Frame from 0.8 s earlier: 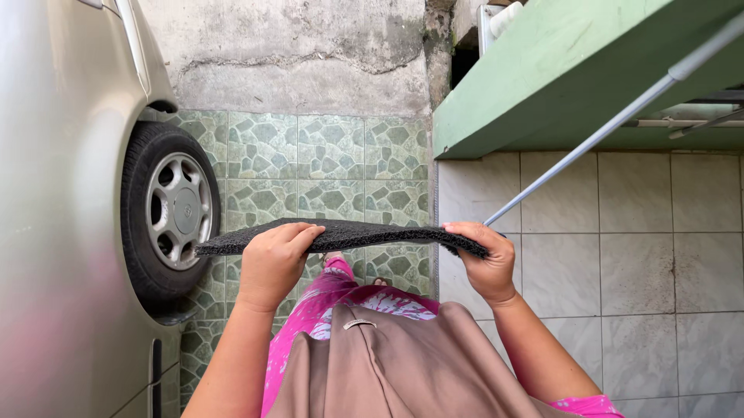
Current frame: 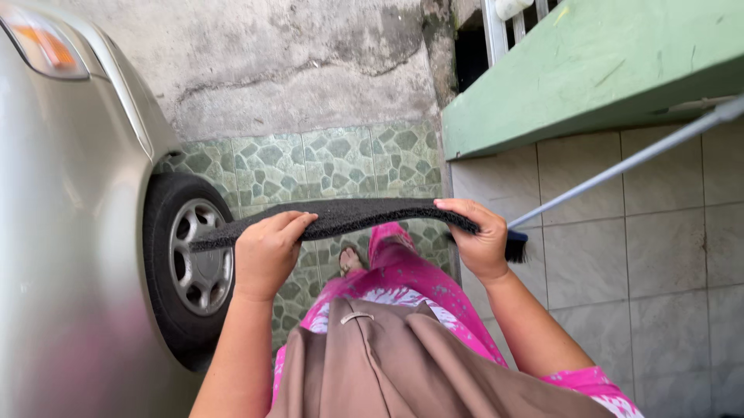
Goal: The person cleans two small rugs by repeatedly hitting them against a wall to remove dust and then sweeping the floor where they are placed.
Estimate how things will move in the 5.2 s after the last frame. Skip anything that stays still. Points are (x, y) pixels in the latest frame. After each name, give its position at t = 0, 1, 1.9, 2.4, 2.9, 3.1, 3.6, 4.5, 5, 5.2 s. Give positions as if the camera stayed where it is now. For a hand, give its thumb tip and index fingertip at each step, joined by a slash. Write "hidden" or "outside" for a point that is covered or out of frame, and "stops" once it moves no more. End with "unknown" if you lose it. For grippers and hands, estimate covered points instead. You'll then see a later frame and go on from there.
black textured rug: (339, 216) (361, 91) outside outside outside outside outside outside outside outside
left hand: (298, 232)/(313, 218) (320, 97)/(331, 85) outside outside outside outside outside outside outside outside
right hand: (450, 219)/(442, 205) (464, 98)/(461, 80) (420, 28)/(417, 3) (428, 6)/outside outside outside outside outside outside outside

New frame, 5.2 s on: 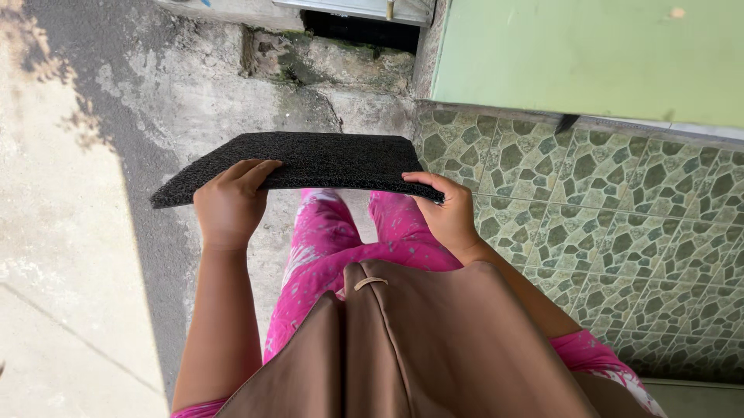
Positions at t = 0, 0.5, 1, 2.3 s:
black textured rug: (308, 161) (296, 106) (292, 63) (286, 69)
left hand: (264, 173)/(276, 162) (258, 118)/(269, 110) (251, 67)/(264, 58) (256, 90)/(268, 77)
right hand: (414, 195)/(408, 177) (385, 157)/(383, 140) (376, 106)/(373, 93) (362, 140)/(361, 122)

